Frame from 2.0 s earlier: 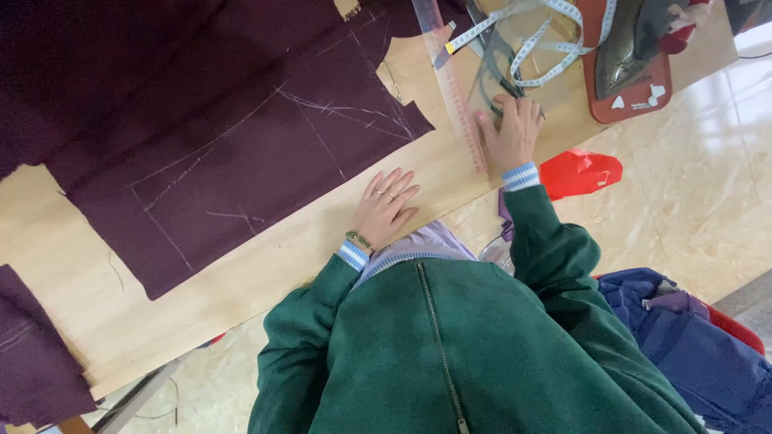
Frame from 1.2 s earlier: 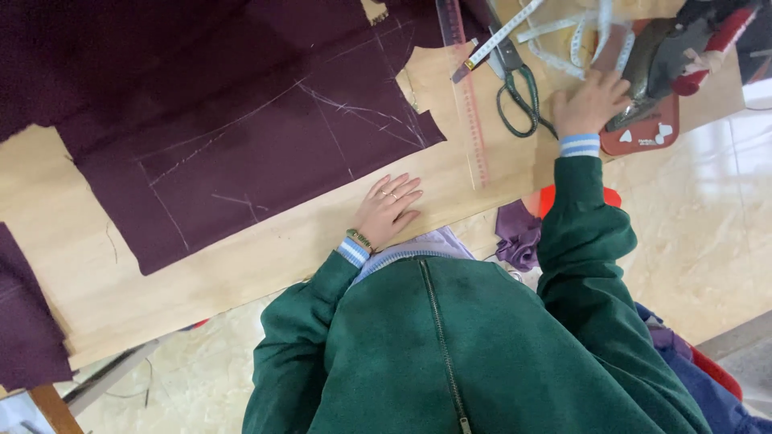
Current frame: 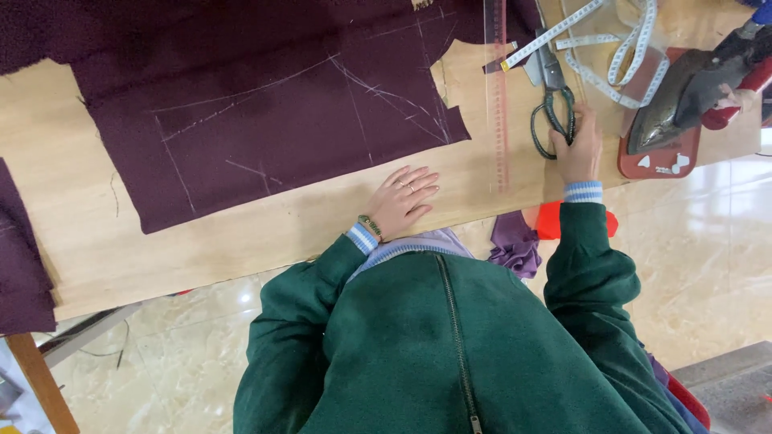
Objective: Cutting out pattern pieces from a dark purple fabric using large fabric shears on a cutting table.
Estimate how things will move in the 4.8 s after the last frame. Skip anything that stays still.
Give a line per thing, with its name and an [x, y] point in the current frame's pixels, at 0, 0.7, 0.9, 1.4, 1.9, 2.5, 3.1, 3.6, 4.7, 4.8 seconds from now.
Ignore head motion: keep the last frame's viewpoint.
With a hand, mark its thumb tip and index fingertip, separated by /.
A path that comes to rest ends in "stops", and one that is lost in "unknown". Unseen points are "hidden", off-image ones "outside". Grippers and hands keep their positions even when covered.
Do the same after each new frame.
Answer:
large fabric shears with dark green handles: [552, 87] [553, 85] [553, 85] [553, 85] [553, 85] [553, 85] [553, 85] [553, 87] [512, 229] [508, 237]
left hand: [435, 207]/[440, 188] [433, 202]/[437, 184] [434, 200]/[437, 180] [435, 202]/[437, 182] [435, 204]/[435, 184] [430, 203]/[433, 182] [438, 201]/[437, 180] [436, 207]/[438, 182] [455, 187]/[444, 144] [456, 187]/[445, 144]
right hand: [554, 128]/[575, 103] outside outside outside outside outside outside [557, 143]/[569, 116] [541, 257]/[501, 252] [525, 253]/[490, 241]

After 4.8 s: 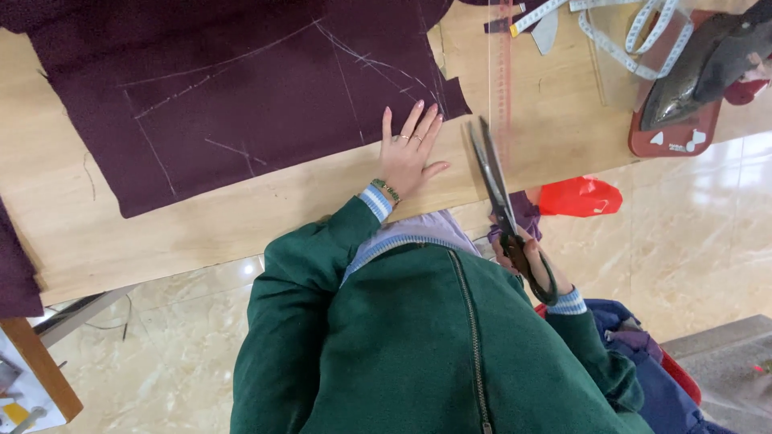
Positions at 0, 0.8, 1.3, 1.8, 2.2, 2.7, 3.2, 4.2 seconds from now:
large fabric shears with dark green handles: [509, 217] [480, 180] [481, 177] [481, 174] [488, 169] [490, 162] [492, 141] [486, 111]
right hand: [527, 235]/[490, 220] [492, 204]/[473, 194] [494, 197]/[473, 188] [498, 191]/[473, 191] [500, 181]/[477, 183] [502, 169]/[485, 179] [503, 149]/[485, 154] [504, 120]/[492, 139]

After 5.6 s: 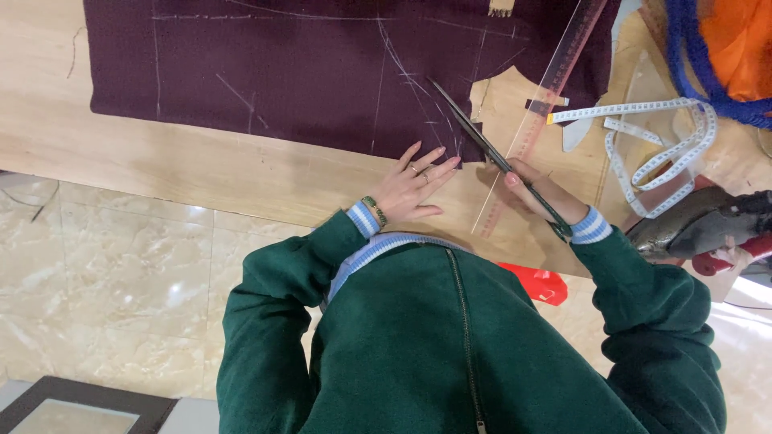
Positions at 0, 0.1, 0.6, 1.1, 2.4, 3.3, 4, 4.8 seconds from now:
large fabric shears with dark green handles: [497, 157] [497, 156] [494, 141] [486, 129] [451, 124] [427, 129] [417, 127] [406, 118]
left hand: [448, 212]/[458, 170] [447, 211]/[459, 170] [448, 209]/[458, 168] [446, 209]/[458, 168] [443, 206]/[456, 166] [442, 213]/[444, 184] [442, 213]/[432, 198] [443, 216]/[442, 198]
right hand: [500, 167]/[484, 167] [499, 164]/[485, 163] [490, 153]/[481, 150] [483, 146]/[476, 143] [445, 136]/[447, 138] [420, 138]/[423, 152] [409, 132]/[410, 159] [378, 105]/[409, 124]

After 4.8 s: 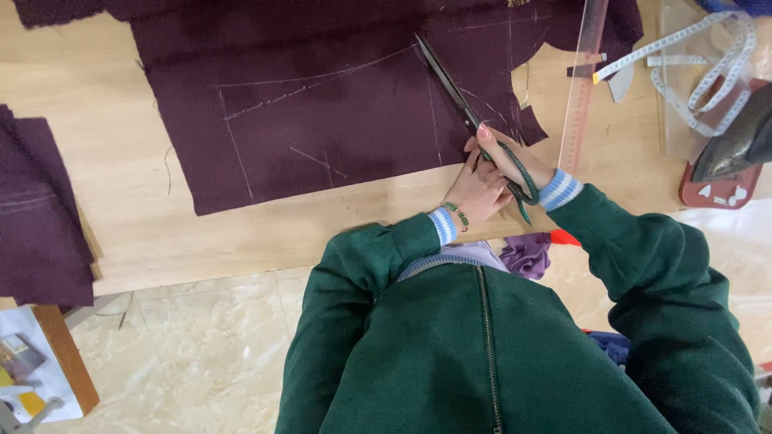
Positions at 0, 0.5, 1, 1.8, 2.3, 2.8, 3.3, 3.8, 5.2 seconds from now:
large fabric shears with dark green handles: [474, 123] [507, 82] outside outside outside [423, 11] [410, 19] [390, 25] [328, 40]
left hand: [512, 198]/[504, 183] [503, 131]/[496, 96] [479, 78]/[436, 38] [475, 76]/[432, 37] stops
right hand: [457, 122]/[469, 127] [519, 78]/[511, 107] [523, 4]/[498, 14] outside [463, 7]/[454, 8] [430, 21]/[438, 21] [421, 26]/[444, 29] [394, 33]/[418, 37] [334, 46]/[370, 50]

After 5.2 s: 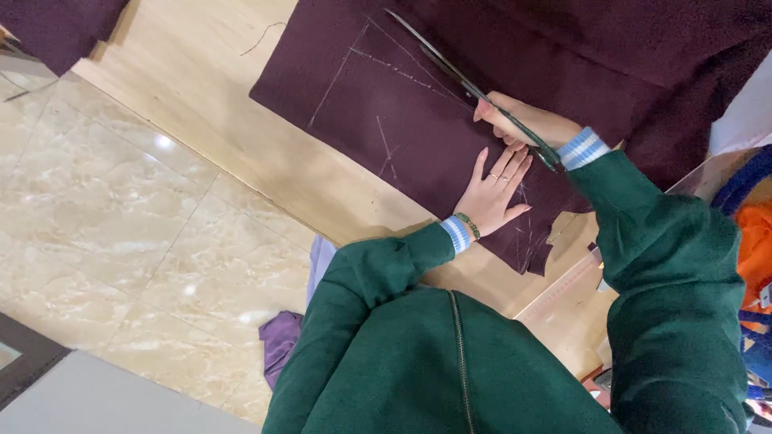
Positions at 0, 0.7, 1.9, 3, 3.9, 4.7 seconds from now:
large fabric shears with dark green handles: [473, 89] [467, 87] [493, 272] [311, 297] [248, 185] [271, 174]
left hand: [532, 204]/[532, 156] [532, 206]/[533, 156] [455, 266]/[474, 231] [298, 241]/[315, 229] [253, 108]/[291, 109] [255, 96]/[291, 111]
right hand: [476, 99]/[490, 123] [465, 101]/[476, 116] [496, 288]/[475, 275] [313, 324]/[310, 287] [235, 196]/[229, 185] [262, 185]/[254, 181]

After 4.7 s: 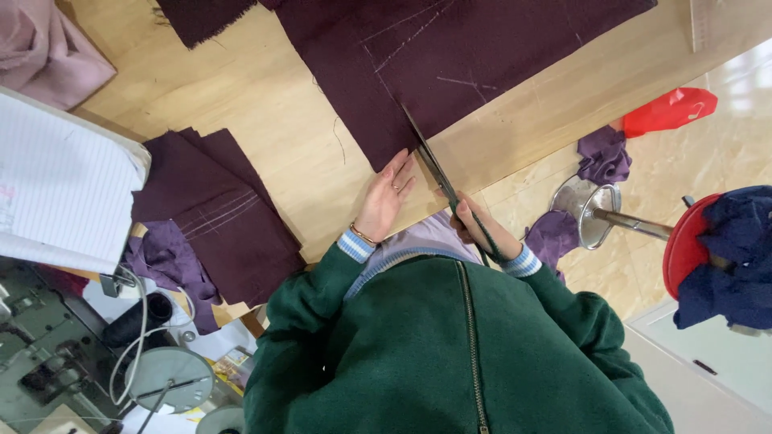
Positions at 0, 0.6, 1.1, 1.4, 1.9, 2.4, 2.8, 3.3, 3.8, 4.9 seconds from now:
large fabric shears with dark green handles: [449, 189] [433, 167] [421, 141] [415, 130] [415, 125] [440, 116] [563, 97] [704, 25] outside outside
chalk-marked purple pattern piece: [497, 43] [497, 43] [497, 43] [497, 43] [497, 43] [497, 43] [509, 26] [483, 49] [488, 69] [483, 71]
left hand: [389, 169]/[403, 151] [383, 166]/[402, 151] [385, 165]/[405, 151] [384, 165]/[404, 151] [384, 163]/[403, 151] [364, 162]/[383, 141] [448, 159]/[433, 131] [556, 105]/[540, 77] [560, 90]/[545, 74] [511, 2]/outside
right hand: [459, 198]/[443, 207] [435, 179]/[434, 178] [420, 145]/[414, 153] [410, 136]/[408, 144] [413, 134]/[417, 135] [453, 126]/[427, 137] [576, 108]/[539, 118] [703, 35]/[679, 60] outside [662, 51]/[662, 50]

